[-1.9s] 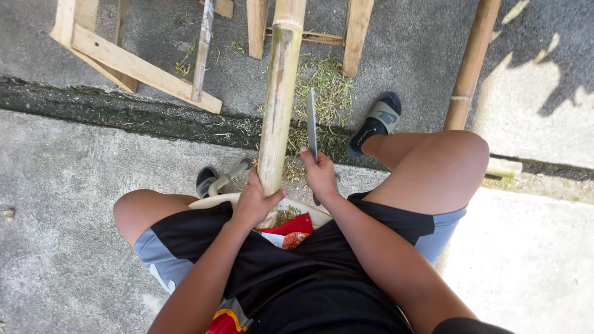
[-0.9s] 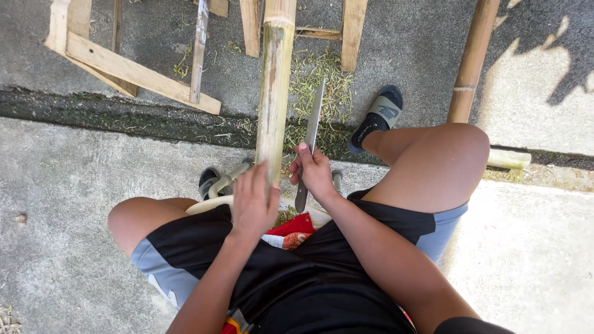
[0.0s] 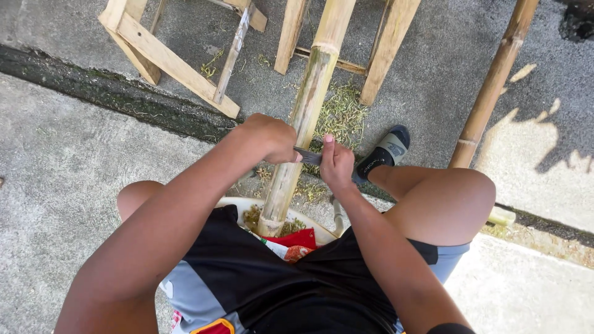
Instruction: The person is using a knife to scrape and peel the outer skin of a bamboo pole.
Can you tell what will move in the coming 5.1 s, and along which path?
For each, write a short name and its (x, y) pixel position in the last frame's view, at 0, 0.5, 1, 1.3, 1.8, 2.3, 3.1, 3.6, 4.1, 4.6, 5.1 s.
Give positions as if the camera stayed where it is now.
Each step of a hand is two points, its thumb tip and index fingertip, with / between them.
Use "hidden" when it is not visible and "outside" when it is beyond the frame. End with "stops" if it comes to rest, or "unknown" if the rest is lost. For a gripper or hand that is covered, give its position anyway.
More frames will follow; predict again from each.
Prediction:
knife with dark handle: (306, 156) (291, 155) (291, 151) (295, 152) (287, 162) (287, 159) (272, 176) (271, 187) (264, 190) stops
left hand: (300, 159)/(277, 155) (295, 145)/(280, 152) (295, 160)/(281, 155) (298, 157)/(286, 161) (287, 168)/(277, 170) (287, 168)/(275, 172) (278, 180)/(268, 186) (270, 192)/(262, 197) (265, 196)/(260, 199) (266, 201)/(260, 203) (268, 202)/(259, 202)
right hand: (325, 137)/(324, 156) (308, 161)/(310, 166) (306, 171)/(311, 166) (306, 172)/(310, 169) (301, 185)/(303, 180) (302, 179)/(306, 176) (294, 188)/(297, 186) (290, 188)/(291, 188) (287, 197)/(289, 197) stops

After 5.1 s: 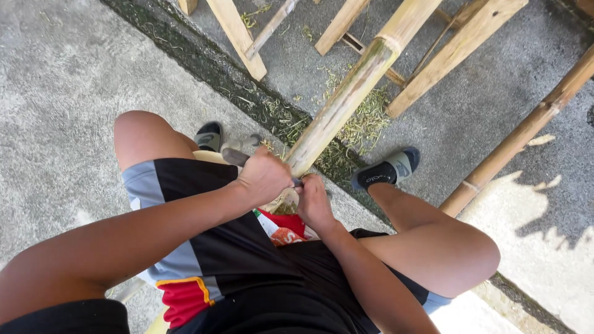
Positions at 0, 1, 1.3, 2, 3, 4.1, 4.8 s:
knife with dark handle: (277, 173) (269, 182) (296, 164) (281, 176) (279, 176) (276, 186) (313, 142)
left hand: (281, 184)/(271, 181) (283, 196)/(266, 191) (297, 172)/(292, 170) (289, 181)/(279, 179) (288, 189)/(276, 183) (285, 188)/(271, 183) (315, 147)/(303, 148)
right hand: (298, 189)/(300, 183) (296, 195)/(298, 190) (311, 178)/(315, 176) (300, 184)/(304, 185) (302, 189)/(305, 185) (299, 192)/(302, 189) (325, 158)/(330, 158)

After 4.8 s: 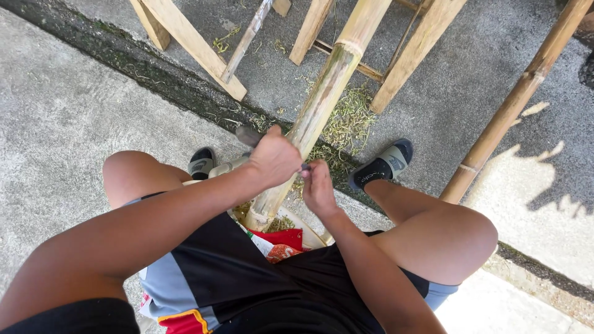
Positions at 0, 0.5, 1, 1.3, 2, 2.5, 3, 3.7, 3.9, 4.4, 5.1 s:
knife with dark handle: (286, 157) (279, 163) (278, 158) (278, 161) (279, 158) (278, 161) (269, 167) (269, 177) (269, 177) (258, 192) (270, 121)
left hand: (287, 162)/(275, 166) (285, 166)/(271, 172) (291, 173)/(272, 171) (290, 173)/(271, 176) (282, 170)/(269, 174) (286, 173)/(269, 175) (281, 181)/(263, 182) (270, 191)/(260, 194) (267, 189)/(258, 194) (266, 208)/(253, 202) (271, 132)/(279, 136)
right hand: (302, 170)/(307, 170) (303, 172)/(304, 168) (303, 169)/(306, 168) (303, 170)/(306, 170) (304, 175)/(306, 173) (303, 175)/(305, 175) (294, 183)/(296, 183) (292, 183)/(295, 183) (288, 189)/(293, 188) (281, 205)/(287, 200) (310, 201)/(318, 194)

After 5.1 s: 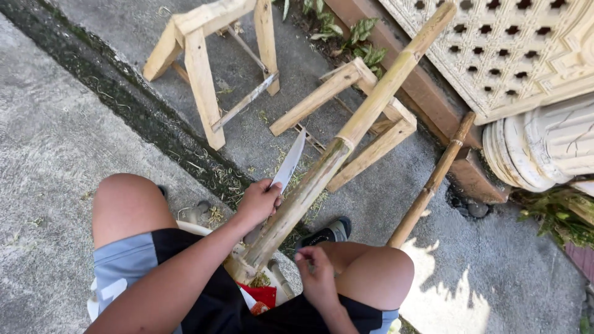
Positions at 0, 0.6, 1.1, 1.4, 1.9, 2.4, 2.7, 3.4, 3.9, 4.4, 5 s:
pale scraped bamboo pole: (345, 142) (343, 144) (336, 150) (330, 158) (331, 156) (342, 150) (344, 145) (327, 148) (332, 149) stops
knife with dark handle: (281, 180) (322, 190) (341, 197) (340, 199) (336, 197) (369, 164) (374, 161) (342, 157) (334, 164) (334, 160) (334, 165)
left hand: (281, 188)/(283, 194) (311, 209)/(310, 209) (293, 229)/(285, 188) (297, 211)/(282, 191) (296, 209)/(282, 196) (299, 206)/(296, 219) (306, 212)/(295, 215) (318, 183)/(294, 173) (328, 128)/(320, 157) (330, 123)/(322, 148) (333, 129)/(321, 153)
right hand: (298, 255)/(302, 251) (305, 229)/(307, 224) (331, 213)/(331, 216) (329, 208)/(327, 215) (324, 204)/(318, 214) (358, 165)/(351, 174) (360, 166)/(356, 175) (337, 167)/(341, 186) (332, 165)/(343, 185) (330, 161)/(339, 185) (333, 165)/(338, 192)

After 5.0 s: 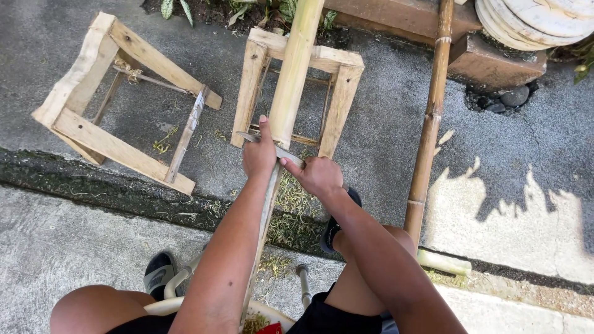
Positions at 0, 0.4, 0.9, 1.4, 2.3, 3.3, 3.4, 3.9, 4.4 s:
left hand: (264, 119)/(274, 147) (266, 111)/(269, 145) (268, 120)/(273, 151) (271, 115)/(273, 149) (275, 120)/(269, 139) (264, 109)/(277, 145) (269, 107)/(277, 144) (265, 113)/(273, 135) (272, 101)/(272, 136)
right hand: (282, 161)/(310, 181) (281, 160)/(301, 180) (284, 163)/(306, 185) (282, 163)/(294, 187) (286, 156)/(295, 188) (284, 162)/(304, 185) (285, 161)/(301, 186) (291, 165)/(312, 189) (283, 160)/(295, 188)

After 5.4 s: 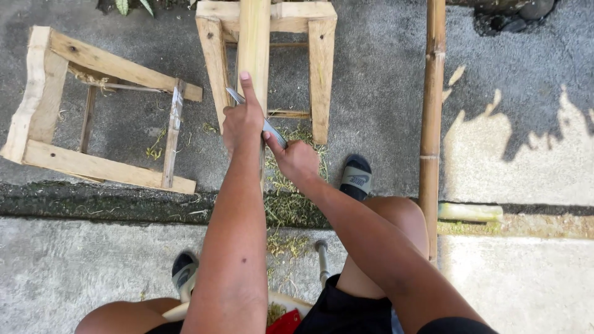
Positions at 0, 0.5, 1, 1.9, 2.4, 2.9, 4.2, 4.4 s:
knife with dark handle: (273, 133) (277, 141) (275, 136) (278, 145) (278, 146) (273, 146) stops
left hand: (245, 73)/(241, 117) (238, 101)/(241, 114) (244, 77)/(247, 117) (223, 108)/(245, 125) (227, 102)/(253, 135) (215, 106)/(238, 124) (218, 103)/(233, 122) (222, 103)/(240, 121)
right hand: (264, 131)/(286, 156) (277, 150)/(304, 165) (271, 137)/(293, 161) (274, 155)/(311, 170) (272, 154)/(308, 173) (269, 152)/(303, 174) stops

